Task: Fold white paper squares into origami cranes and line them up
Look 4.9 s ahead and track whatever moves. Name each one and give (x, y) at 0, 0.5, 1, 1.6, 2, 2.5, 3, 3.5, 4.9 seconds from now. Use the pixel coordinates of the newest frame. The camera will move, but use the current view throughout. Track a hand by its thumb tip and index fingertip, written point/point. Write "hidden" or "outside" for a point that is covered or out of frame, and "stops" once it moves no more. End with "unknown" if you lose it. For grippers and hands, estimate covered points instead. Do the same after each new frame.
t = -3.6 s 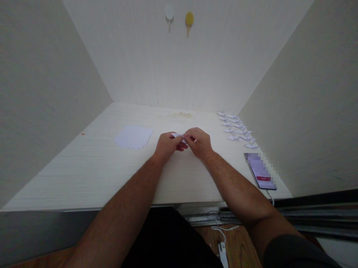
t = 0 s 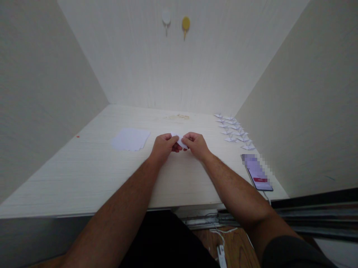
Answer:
left hand: (180, 138)/(178, 142) (180, 137)/(176, 143) (182, 139)/(180, 141) (179, 138)/(178, 143) (179, 139)/(176, 143) (179, 136)/(175, 143) (180, 136)/(174, 143) (180, 137)/(174, 143) (172, 128)/(178, 137)

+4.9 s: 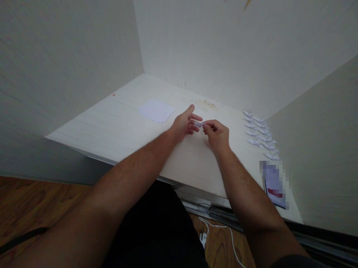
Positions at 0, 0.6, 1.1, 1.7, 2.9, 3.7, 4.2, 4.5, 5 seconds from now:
left hand: (200, 109)/(202, 121) (203, 122)/(201, 120) (203, 127)/(202, 130) (204, 125)/(202, 127) (208, 123)/(203, 122) (206, 124)/(202, 122) (206, 123)/(201, 121) (206, 123)/(202, 122) (205, 125)/(203, 124)

